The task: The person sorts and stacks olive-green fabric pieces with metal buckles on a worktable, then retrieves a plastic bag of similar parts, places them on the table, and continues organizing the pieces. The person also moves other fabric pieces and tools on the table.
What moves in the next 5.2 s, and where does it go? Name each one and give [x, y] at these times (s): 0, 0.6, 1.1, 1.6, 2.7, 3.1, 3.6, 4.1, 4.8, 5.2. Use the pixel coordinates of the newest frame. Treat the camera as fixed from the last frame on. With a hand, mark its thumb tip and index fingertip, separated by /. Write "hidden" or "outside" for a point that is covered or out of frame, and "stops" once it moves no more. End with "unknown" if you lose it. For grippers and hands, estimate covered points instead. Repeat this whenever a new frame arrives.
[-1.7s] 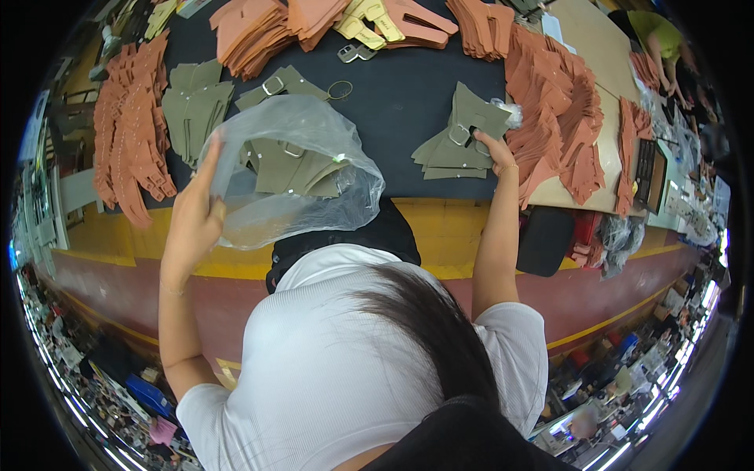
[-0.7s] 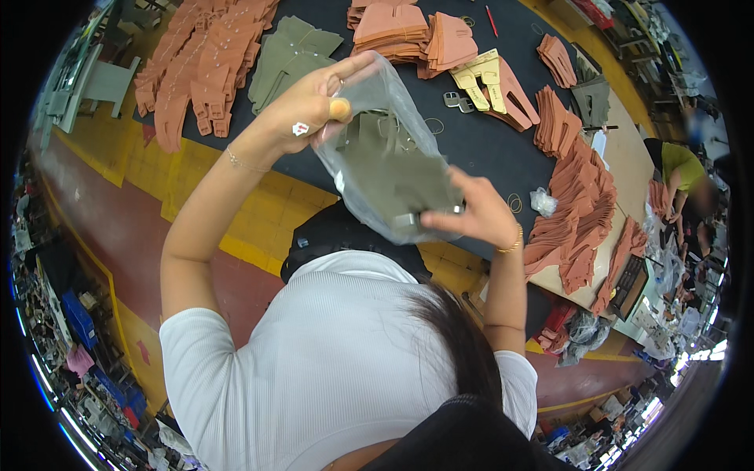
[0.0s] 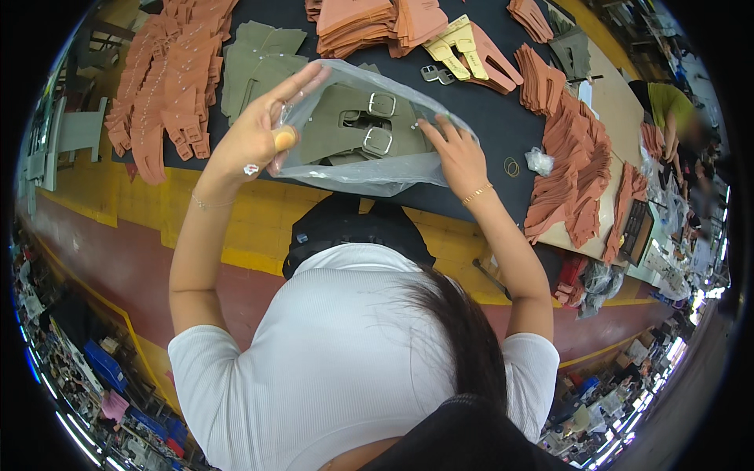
clear plastic bag of olive pieces: [368, 130] [383, 147] [393, 175] [445, 186] [450, 201] [432, 188] [452, 189] [451, 193] [425, 169] [435, 167]
stack of olive buckled pieces: [359, 124] [362, 143] [375, 172] [425, 194] hidden hidden hidden hidden hidden hidden
left hand: [300, 135]/[315, 69] [311, 160]/[320, 85] [244, 165]/[263, 154] [311, 188]/[327, 173] [452, 154]/[460, 115] [439, 139]/[428, 137] [445, 144]/[445, 141] [444, 149]/[453, 149] [384, 174]/[366, 171] [447, 160]/[446, 151]
right hand: [444, 147]/[430, 128] [384, 141]/[392, 120] [501, 198]/[500, 197] [547, 201]/[537, 198] [459, 155]/[461, 153] [457, 156]/[455, 138] [438, 163]/[442, 160] [439, 157]/[439, 124] [463, 154]/[463, 155] [464, 172]/[464, 169]

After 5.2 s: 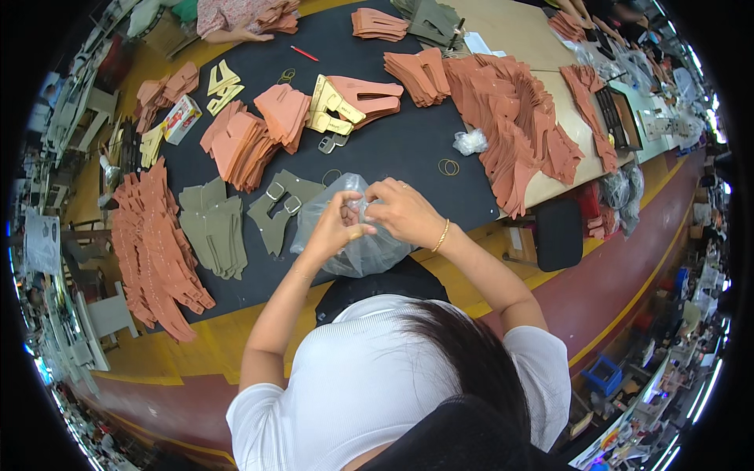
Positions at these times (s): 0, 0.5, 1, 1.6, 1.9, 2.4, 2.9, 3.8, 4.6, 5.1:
clear plastic bag of olive pieces: [353, 230] [361, 230] [357, 230] [357, 231] [356, 221] [343, 221] [392, 266] hidden [602, 342] [637, 286]
left hand: [362, 216]/[359, 209] [372, 220]/[364, 215] [361, 226]/[359, 223] [355, 218]/[347, 212] [360, 227]/[348, 228] [355, 241]/[342, 242] [407, 313]/[393, 304] [551, 309]/[550, 300] [622, 271]/[620, 263] [626, 218]/[627, 209]
right hand: [377, 218]/[375, 216] [381, 210]/[379, 206] [375, 209]/[369, 199] [368, 206]/[362, 202] [392, 200]/[385, 194] [368, 225]/[370, 206] [422, 297]/[431, 286] [536, 375]/[540, 373] [601, 349]/[602, 351] [641, 298]/[642, 300]

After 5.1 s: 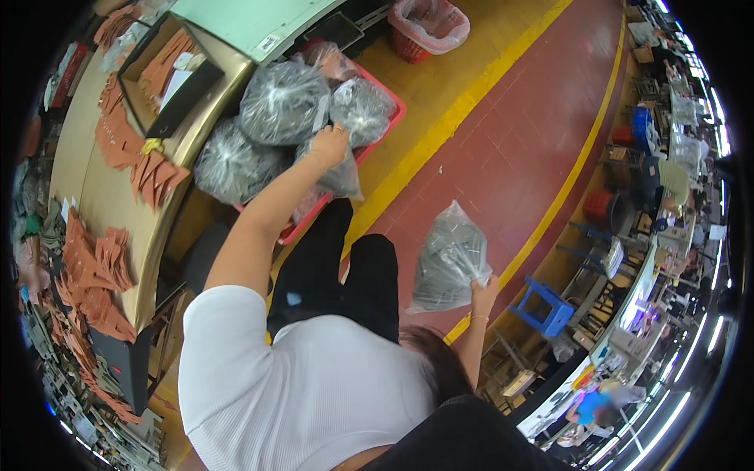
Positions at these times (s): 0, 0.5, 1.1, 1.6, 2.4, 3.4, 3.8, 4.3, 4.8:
clear plastic bag of olive pieces: [450, 261] [451, 178] [378, 105] [362, 104] [366, 112] stops
labelled tied bag of olive pieces: [362, 110] [363, 105] outside [342, 73] [263, 206] [291, 187] [263, 175] [273, 183] [278, 186]
small clear bag of olive pieces: [333, 168] [333, 168] [333, 168] [330, 168] [325, 168] [341, 157] [331, 162] [339, 175] [352, 160]
left hand: [343, 156]/[342, 135] [363, 108]/[367, 98] outside [323, 125]/[327, 110] [315, 243]/[301, 233] [289, 182]/[278, 185] [277, 161]/[273, 163] [314, 201]/[317, 202] [316, 176]/[318, 196]
right hand: [471, 280]/[483, 276] [470, 211]/[480, 203] [400, 130]/[405, 115] [374, 142]/[374, 110] [322, 171]/[308, 155] [342, 174]/[328, 156] [319, 160]/[313, 146] [327, 182]/[318, 167] [323, 153]/[311, 141]

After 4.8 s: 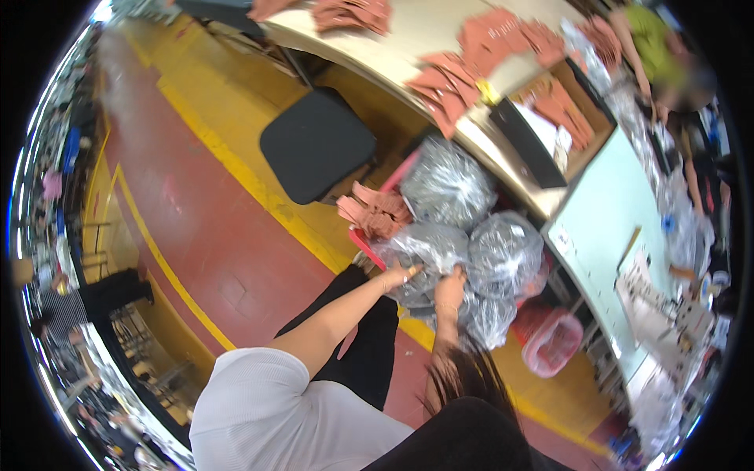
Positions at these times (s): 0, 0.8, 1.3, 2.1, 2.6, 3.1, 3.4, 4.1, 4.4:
labelled tied bag of olive pieces: [424, 253] [334, 259] hidden hidden hidden hidden hidden hidden hidden
left hand: [420, 266]/[395, 258] [185, 225]/[186, 223] [196, 178]/[201, 181] outside outside outside outside outside outside
right hand: [443, 277]/[456, 264] [234, 218]/[235, 207] [223, 136]/[227, 133] outside outside outside outside outside outside

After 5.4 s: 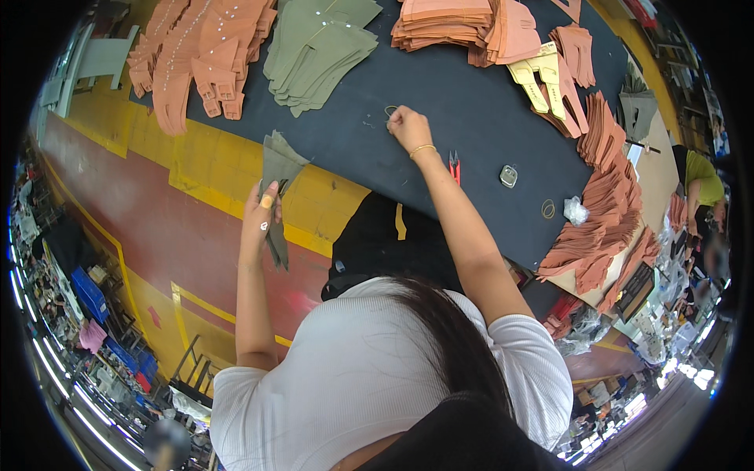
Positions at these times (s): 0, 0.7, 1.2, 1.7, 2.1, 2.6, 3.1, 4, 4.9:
olive piece with two buckles: [278, 194] [352, 107] [400, 104] stops
single rubber band: [391, 112] [547, 206] [541, 205] [541, 204] [544, 209] [561, 290] [601, 316] hidden hidden
bunch of rubber bands: [548, 208] [548, 208] [544, 206] [544, 206] [547, 211] [564, 293] [604, 319] hidden hidden
red thread snips: [455, 168] [455, 168] [453, 179] hidden hidden hidden [564, 256] [612, 286] hidden
left hand: [275, 185]/[277, 190] [351, 116]/[335, 98] [450, 167]/[442, 140] [454, 161]/[453, 140] [489, 176]/[502, 153] [486, 173]/[499, 150] [564, 236]/[556, 238] [612, 272]/[604, 270] [638, 285]/[634, 272]
right hand: [395, 120]/[396, 120] [544, 208]/[544, 207] [544, 207]/[546, 206] [540, 201]/[541, 202] [535, 209]/[533, 209] [552, 284]/[549, 283] [595, 315]/[593, 313] [628, 278]/[630, 279] [633, 285]/[633, 286]

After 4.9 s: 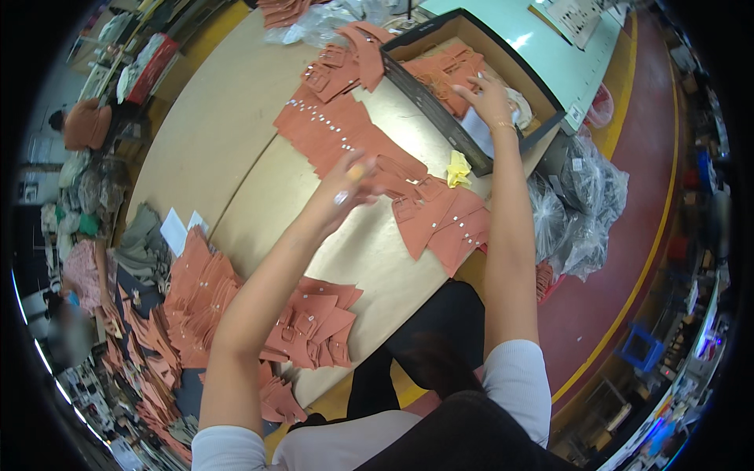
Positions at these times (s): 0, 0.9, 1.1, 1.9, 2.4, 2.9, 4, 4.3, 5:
small crumpled white plastic bag: [218, 383] [218, 383] [218, 381] [396, 276] [519, 107] [519, 107] hidden hidden hidden
left hand: [372, 160]/[365, 153] [327, 458]/[328, 457] [336, 465]/[340, 463] [263, 423]/[264, 421] [294, 448]/[297, 446] [280, 452]/[285, 451] [294, 452]/[299, 449] [317, 459]/[321, 455] [287, 460]/[288, 456]
right hand: [457, 88]/[471, 79] [212, 387]/[206, 381] [220, 385]/[212, 382] [383, 280]/[379, 274] [416, 200]/[414, 195] [448, 169]/[462, 161] [324, 236]/[323, 217] [189, 338]/[182, 321] [231, 450]/[228, 445]

